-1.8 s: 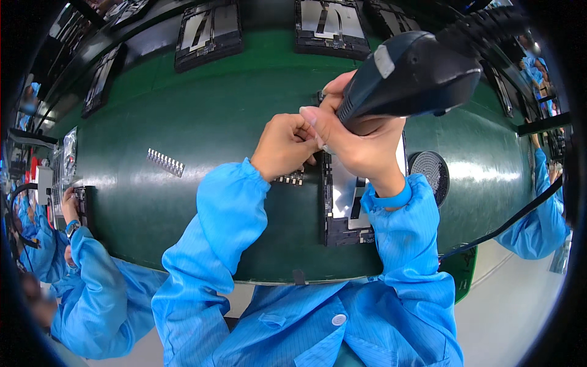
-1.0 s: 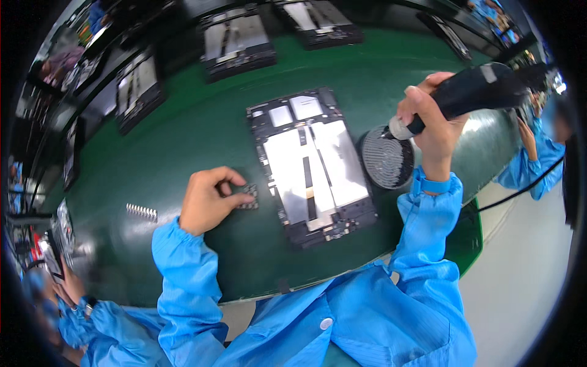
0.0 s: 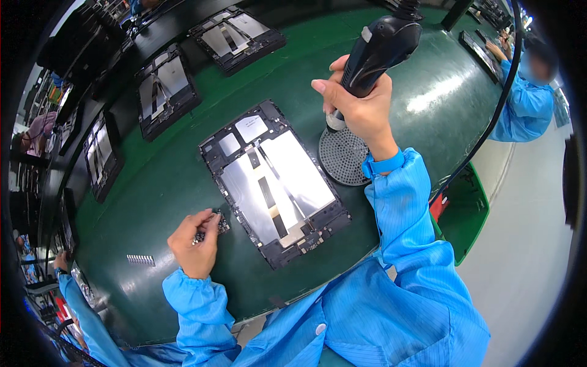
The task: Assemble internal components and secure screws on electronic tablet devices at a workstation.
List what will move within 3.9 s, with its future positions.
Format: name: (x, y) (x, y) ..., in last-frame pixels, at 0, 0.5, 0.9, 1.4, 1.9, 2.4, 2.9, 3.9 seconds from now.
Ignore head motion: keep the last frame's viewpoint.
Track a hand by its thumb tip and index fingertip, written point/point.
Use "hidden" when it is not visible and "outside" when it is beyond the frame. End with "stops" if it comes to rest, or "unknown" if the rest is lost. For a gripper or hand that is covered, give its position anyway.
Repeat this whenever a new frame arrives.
black electric screwdriver: (374, 60) (371, 59) (302, 87) (204, 92) (205, 96) (193, 99) (192, 103) (424, 216)
strip of metal clips: (211, 229) (183, 242) (165, 251) stops
left hand: (215, 218)/(209, 214) (213, 221)/(210, 218) (237, 218)/(235, 208) (204, 198)/(202, 192) (191, 204)/(197, 191) (192, 206)/(199, 193) (199, 207)/(203, 193) (250, 245)/(255, 237)
right hand: (318, 86)/(332, 69) (315, 86)/(329, 69) (233, 133)/(243, 94) (172, 158)/(175, 132) (172, 159)/(175, 134) (171, 163)/(168, 138) (171, 167)/(168, 145) (395, 263)/(380, 238)

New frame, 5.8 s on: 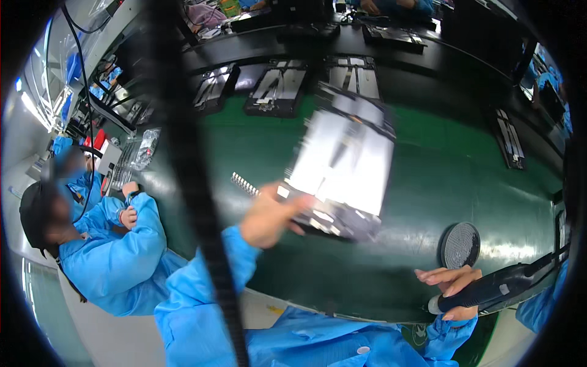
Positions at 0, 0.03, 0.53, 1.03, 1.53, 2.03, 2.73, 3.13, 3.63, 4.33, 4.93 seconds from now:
black electric screwdriver: (486, 290) (479, 283) (469, 266) (463, 275) (220, 207) (163, 173) (178, 185) (171, 175) (168, 188) (182, 218) (181, 221)
open tablet assembly: (341, 165) (306, 151) (208, 86) (239, 79) (215, 82) (194, 85) (152, 106) stops
open tablet assembly: (277, 89) (277, 89) (277, 89) (277, 89) (277, 89) (277, 89) (277, 89) (277, 89) (261, 82) (170, 162) (170, 183)
left hand: (312, 197)/(310, 188) (286, 179)/(285, 173) (193, 95)/(191, 99) (214, 92)/(215, 96) (220, 90)/(224, 93) (220, 88)/(225, 92) (173, 109)/(173, 102) (193, 157)/(199, 143) (259, 111)/(267, 84) (192, 199)/(197, 181) (181, 181)/(181, 177)
right hand: (446, 323)/(448, 293) (443, 320)/(446, 290) (426, 296)/(431, 264) (401, 300)/(408, 266) (184, 226)/(188, 190) (141, 196)/(157, 166) (154, 197)/(173, 173) (147, 194)/(164, 179) (149, 204)/(164, 188) (169, 205)/(190, 197) (177, 205)/(203, 180)

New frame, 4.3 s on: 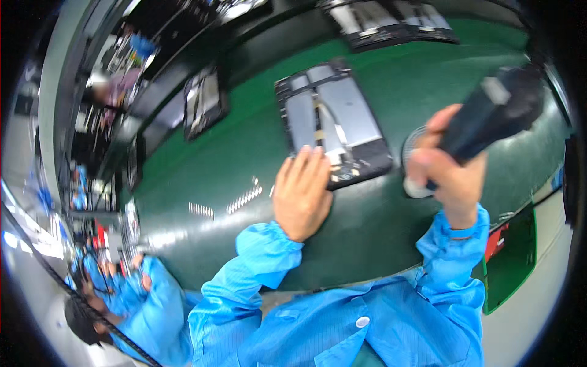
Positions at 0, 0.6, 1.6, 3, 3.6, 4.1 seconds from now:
black electric screwdriver: (477, 124) (491, 116) (491, 97) (436, 73) (308, 54) (307, 63)
open tablet assembly: (332, 124) (342, 157) (353, 153) stops
left hand: (319, 191)/(327, 158) (276, 190)/(271, 186) (301, 100)/(299, 102) (302, 149)/(302, 149) (306, 146)/(305, 146) (307, 147)/(306, 148)
right hand: (410, 157)/(425, 127) (441, 133)/(446, 87) (437, 104)/(451, 90) (368, 98)/(392, 55) (261, 117)/(261, 88) (263, 118)/(264, 92)

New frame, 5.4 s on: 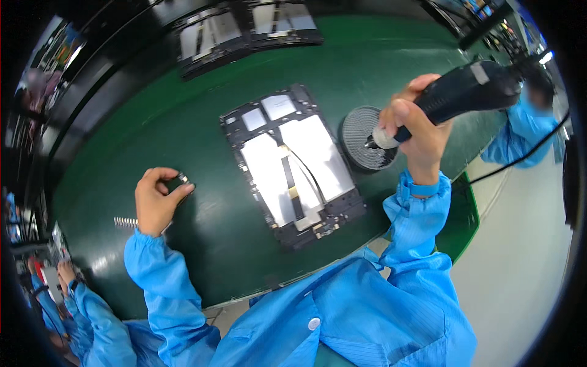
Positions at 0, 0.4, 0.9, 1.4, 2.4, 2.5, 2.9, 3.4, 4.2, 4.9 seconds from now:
black electric screwdriver: (451, 96) (440, 101) (429, 99) (373, 71) (271, 61) (264, 63) (267, 67) (455, 174) (433, 153) (369, 99)
open tablet assembly: (292, 167) (292, 167) (292, 167) (292, 167) (292, 167) (292, 167) (292, 167) (306, 162) (174, 157) (96, 114)
strip of metal clips: (181, 183) (173, 200) (184, 205) (184, 197) stops
left hand: (188, 190)/(175, 177) (180, 182)/(174, 173) (205, 191)/(206, 188) (261, 199)/(262, 188) (249, 191)/(254, 182) (249, 192)/(254, 183) (289, 224)/(294, 212) (314, 251)/(318, 236) (154, 232)/(127, 207) (126, 133)/(120, 103)
right hand: (394, 104)/(411, 77) (383, 106)/(396, 93) (372, 111)/(387, 96) (282, 109)/(299, 59) (214, 123)/(221, 96) (212, 132)/(215, 101) (214, 132)/(218, 104) (429, 224)/(410, 199) (392, 220)/(370, 204) (322, 140)/(317, 97)

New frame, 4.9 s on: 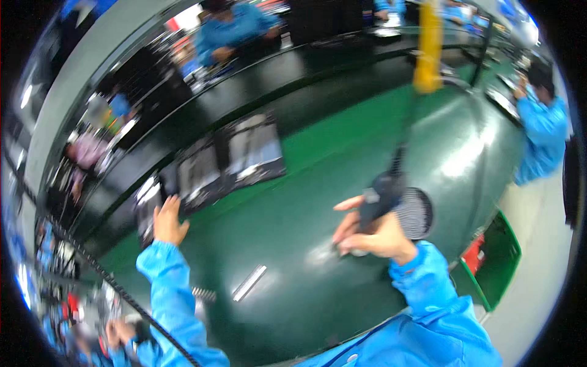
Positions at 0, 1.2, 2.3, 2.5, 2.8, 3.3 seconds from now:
black electric screwdriver: (378, 204) (345, 185) (438, 143) (468, 145) (454, 143) (447, 144)
open tablet assembly: (154, 204) hidden (178, 217) stops
open tablet assembly: (200, 172) (272, 194) (347, 241) (351, 240) stops
left hand: (185, 224)/(177, 199) (159, 232)/(154, 223) (350, 304)/(349, 279) (316, 266)/(298, 237) (321, 245)/(314, 223) (330, 246)/(330, 241)
right hand: (343, 246)/(338, 209) (342, 206)/(355, 195) (405, 180)/(414, 162) (428, 162)/(436, 148) (416, 159)/(426, 146) (408, 161)/(418, 147)

